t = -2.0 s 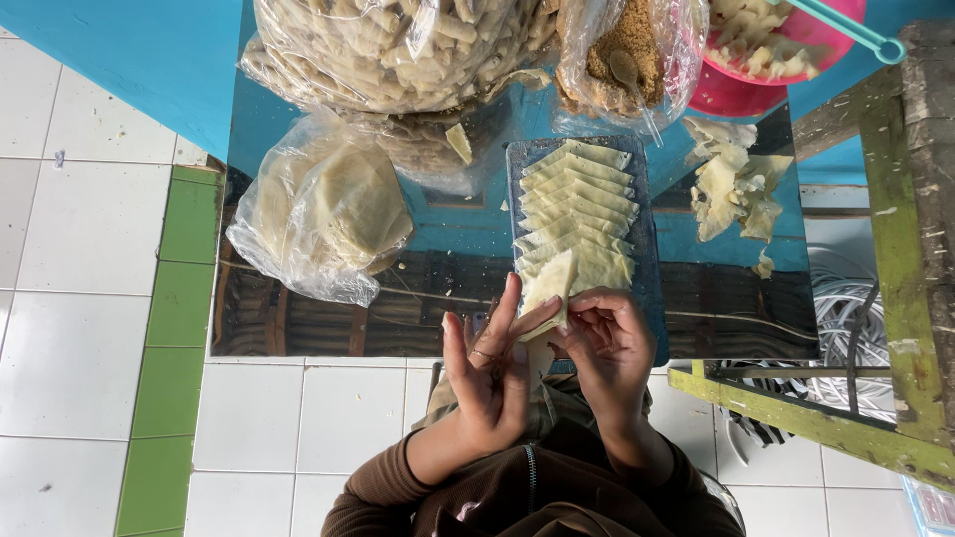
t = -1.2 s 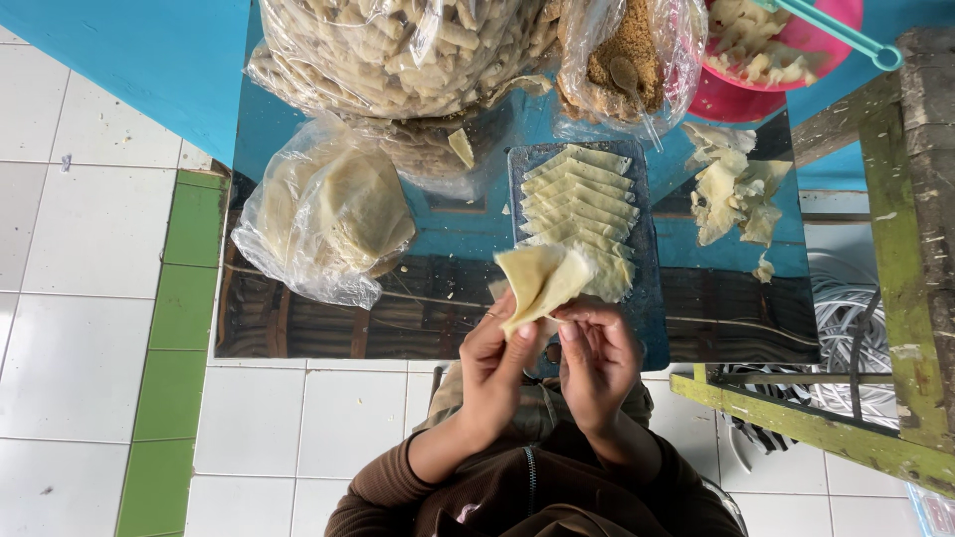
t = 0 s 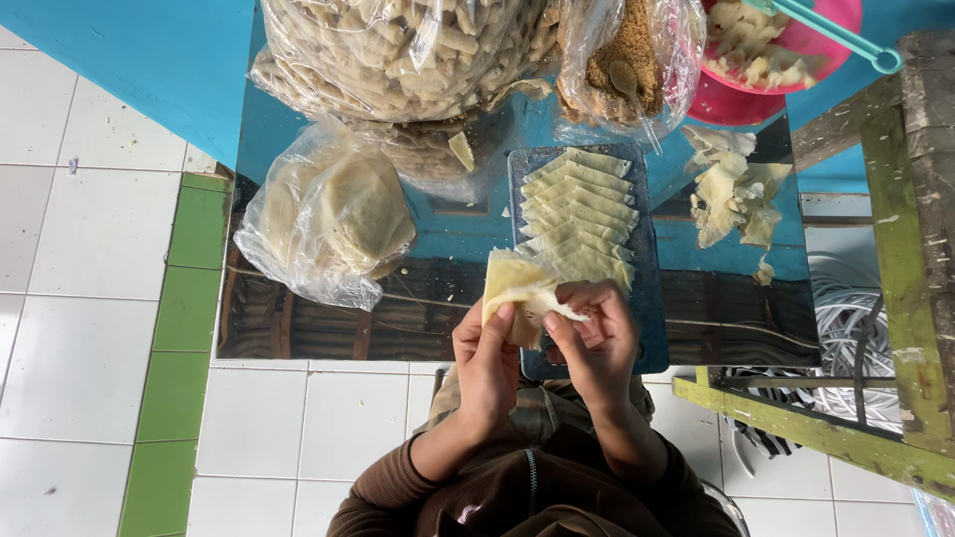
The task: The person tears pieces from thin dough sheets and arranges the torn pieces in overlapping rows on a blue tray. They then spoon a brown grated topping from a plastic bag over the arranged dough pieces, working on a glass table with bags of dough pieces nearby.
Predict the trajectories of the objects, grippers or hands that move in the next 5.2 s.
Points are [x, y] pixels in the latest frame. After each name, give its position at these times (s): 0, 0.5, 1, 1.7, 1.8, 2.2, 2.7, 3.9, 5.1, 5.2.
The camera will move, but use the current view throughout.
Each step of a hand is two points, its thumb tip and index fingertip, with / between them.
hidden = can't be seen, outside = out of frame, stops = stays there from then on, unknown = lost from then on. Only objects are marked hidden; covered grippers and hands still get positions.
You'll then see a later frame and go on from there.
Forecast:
folded stack of dough sheets: [516, 291] [501, 305] [472, 293] [433, 288] [424, 288] [422, 297] [435, 297] [519, 317] [516, 309] [518, 307]
thin pale dough sheet: [558, 304] [550, 314] [550, 308] [590, 318] [625, 295] [556, 297] [568, 302] stops
left hand: [502, 307]/[516, 288] [504, 311]/[511, 290] [456, 296]/[464, 266] [401, 276]/[414, 250] [392, 279]/[403, 249] [396, 290]/[398, 254] [407, 291]/[408, 261] [483, 360]/[518, 280] [523, 337]/[529, 285] [520, 330]/[547, 298]
right hand: [555, 318]/[571, 303] [552, 324]/[572, 305] [563, 317]/[565, 296] [628, 317]/[623, 302] [653, 292]/[648, 281] [583, 335]/[572, 298] [591, 341]/[578, 308] [539, 341]/[546, 326] [534, 325]/[539, 314] [538, 328]/[542, 317]

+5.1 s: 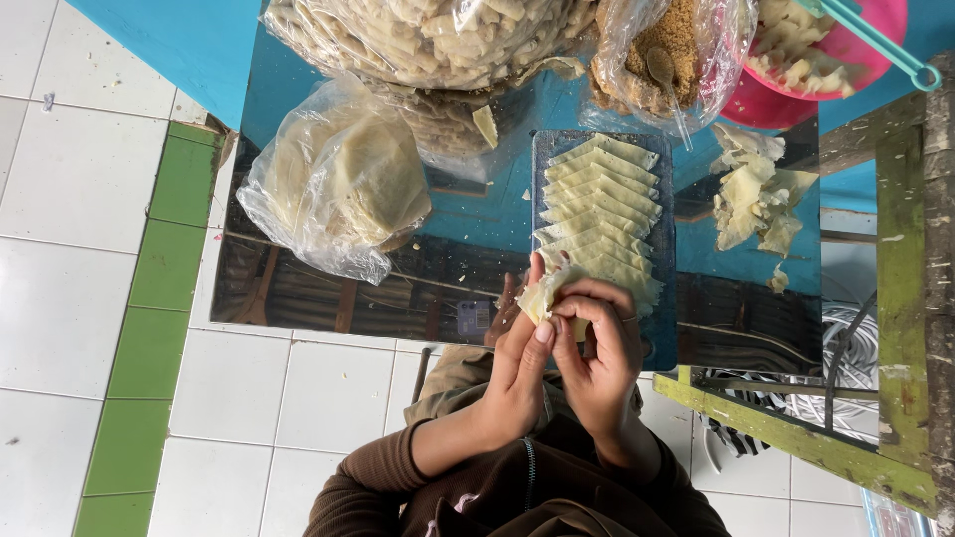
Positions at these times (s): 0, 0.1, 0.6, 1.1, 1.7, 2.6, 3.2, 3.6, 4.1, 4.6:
folded stack of dough sheets: [548, 297] [548, 295] [542, 314] [509, 301] [534, 308] [470, 269] stops
thin pale dough sheet: hidden hidden hidden [547, 327] [583, 278] [646, 246] [587, 317] [594, 317] [619, 265] [601, 311]
left hand: [543, 326]/[552, 272] [540, 318]/[568, 288] [515, 327]/[538, 275] [458, 295]/[495, 253] [558, 320]/[566, 280] [484, 273]/[453, 223] [576, 350]/[583, 318] [583, 356]/[582, 321] [567, 303]/[593, 287] [552, 330]/[573, 314]
right hand: [554, 314]/[561, 303] [557, 317]/[563, 306] [588, 337]/[576, 303] [561, 330]/[556, 306] [585, 310]/[601, 298] [635, 319]/[638, 288] [623, 350]/[605, 326] [623, 346]/[616, 320] [684, 281]/[672, 268] [656, 344]/[638, 316]

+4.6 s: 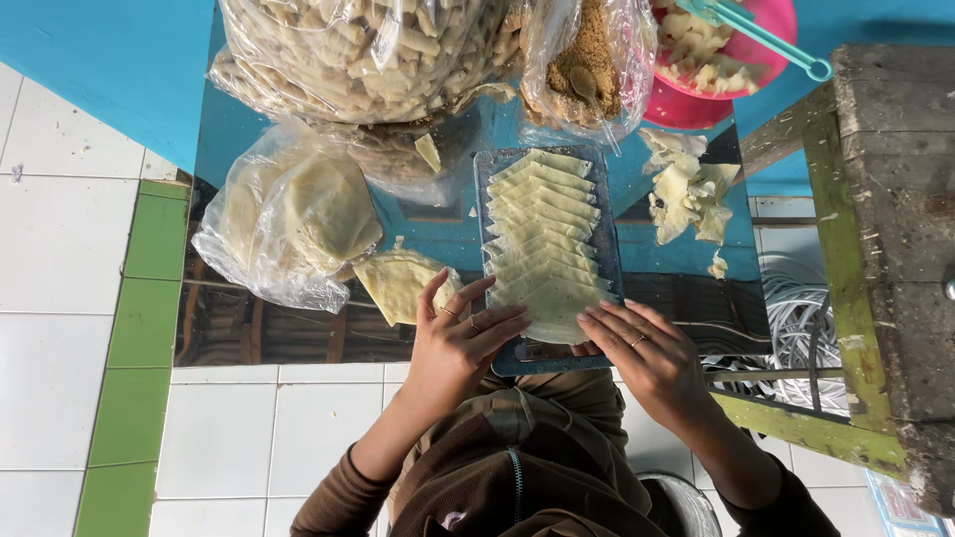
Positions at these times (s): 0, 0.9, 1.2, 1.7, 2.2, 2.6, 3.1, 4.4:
teal plastic spatula: [752, 30] [761, 19] [742, 17] [736, 16] [740, 6] outside [765, 15] [748, 49]
left hand: [508, 337]/[524, 319] [547, 244]/[554, 225] [503, 181]/[503, 170] [477, 164]/[485, 151] [496, 178]/[503, 162] [499, 189]/[515, 164] [481, 176]/[494, 151] [521, 245]/[521, 176]
right hand: [608, 339]/[587, 315] [810, 70]/[823, 41] [785, 41]/[778, 23] [777, 17]/[774, 0] [751, 12]/outside outside [779, 28]/outside [756, 85]/[790, 11]

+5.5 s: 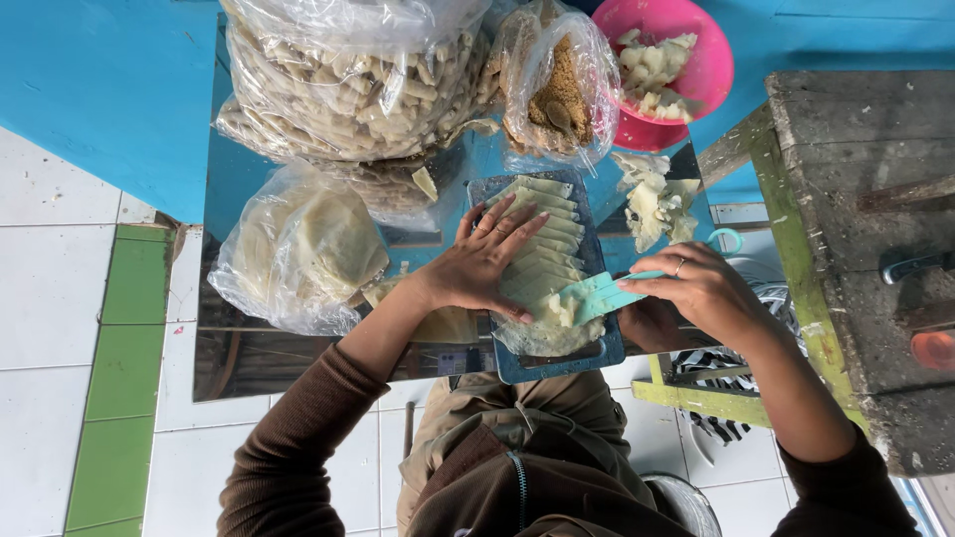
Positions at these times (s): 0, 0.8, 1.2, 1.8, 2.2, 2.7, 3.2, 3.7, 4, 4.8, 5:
teal plastic spatula: [630, 286] [643, 261] [601, 326] [596, 349] [605, 287] [590, 267] [582, 259] [586, 248] [600, 285] [614, 258] [587, 244]
left hand: [527, 328]/[543, 216] [560, 363]/[550, 315] [522, 362]/[522, 338] [521, 361]/[517, 332] [563, 384]/[567, 341] [557, 382]/[560, 334] [562, 311]/[508, 247] [564, 315]/[505, 247] [568, 329]/[504, 247] stops
right hand: [656, 295]/[625, 285] [634, 297]/[649, 263] [609, 336]/[611, 313] [609, 353]/[596, 316] [622, 295]/[613, 265] [599, 271]/[588, 249] [594, 262]/[584, 241] [599, 250]/[595, 228] [618, 290]/[614, 262] [629, 262]/[622, 238] [596, 244]/[585, 226]

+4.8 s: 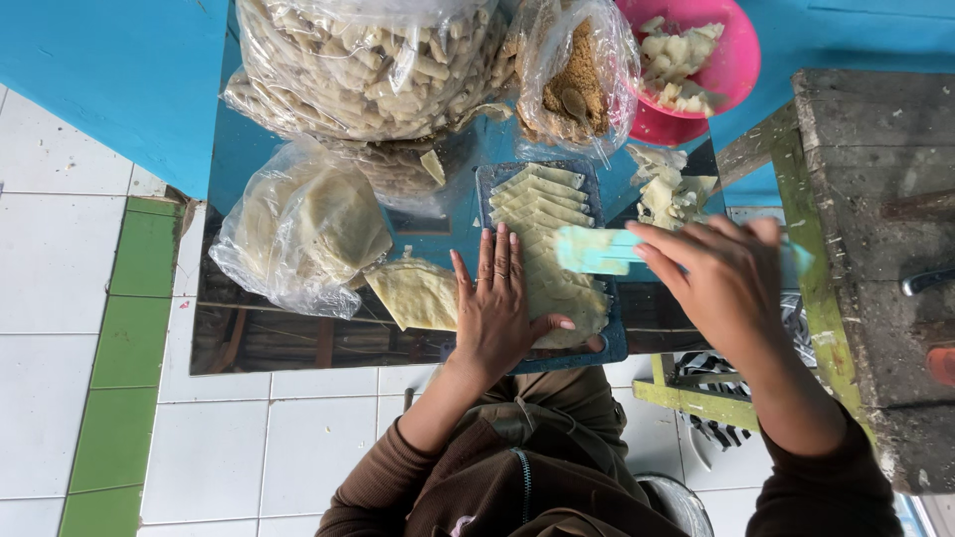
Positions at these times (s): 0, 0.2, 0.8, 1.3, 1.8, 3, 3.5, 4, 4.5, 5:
teal plastic spatula: [622, 252] [595, 236] [602, 232] [572, 202] [576, 189] [605, 162] [586, 169] [605, 152] [567, 158] [559, 175]
left hand: [574, 322]/[510, 237] [573, 321]/[509, 237] [574, 320]/[510, 237] [573, 320]/[509, 236] [550, 269]/[507, 199] [521, 226]/[507, 165] [519, 227]/[505, 167] [520, 226]/[505, 165] [520, 228]/[495, 160] [521, 226]/[493, 159]
right hand: [638, 257]/[632, 231] [604, 237]/[595, 218] [625, 232]/[615, 208] [590, 200]/[576, 180] [584, 185]/[576, 169] [619, 167]/[617, 144] [612, 183]/[572, 173] [647, 169]/[610, 146] [575, 162]/[571, 138] [562, 177]/[549, 156]

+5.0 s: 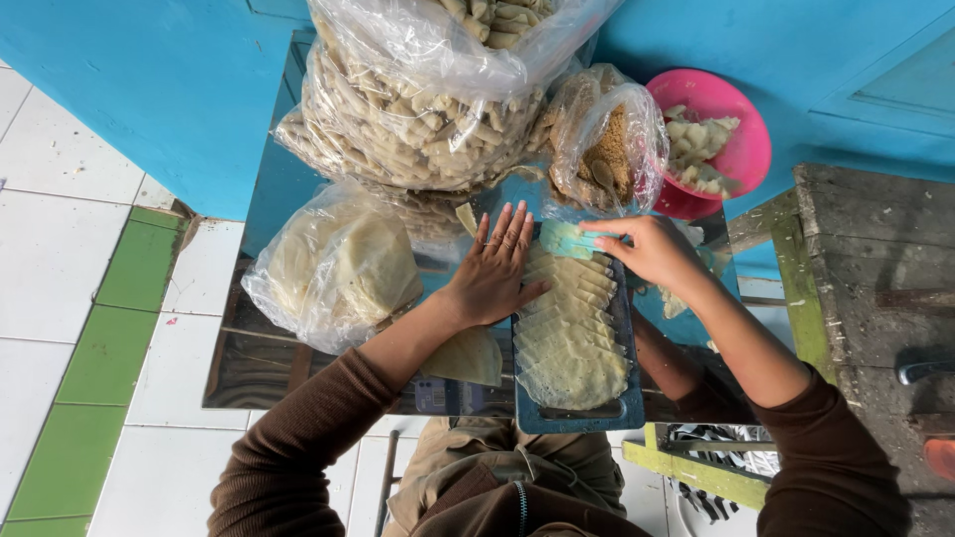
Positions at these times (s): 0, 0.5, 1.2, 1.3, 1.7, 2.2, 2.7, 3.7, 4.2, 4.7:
teal plastic spatula: [588, 240] [580, 245] [604, 228] [610, 222] [587, 214] [606, 225] [727, 173] [716, 155] [725, 169] [725, 169]
left hand: [546, 284]/[525, 217] [546, 284]/[526, 217] [546, 283]/[525, 217] [547, 284]/[526, 217] [547, 284]/[524, 218] [548, 284]/[526, 217] [546, 285]/[526, 218] [549, 262]/[548, 213] [561, 279]/[562, 254] [559, 372]/[542, 356]
right hand: [591, 242]/[580, 221] [598, 249]/[582, 226] [618, 235]/[611, 210] [626, 231]/[619, 205] [603, 225]/[587, 199] [622, 236]/[616, 211] [743, 204]/[745, 164] [734, 137]/[716, 110] [685, 318]/[653, 296] [606, 422]/[598, 384]

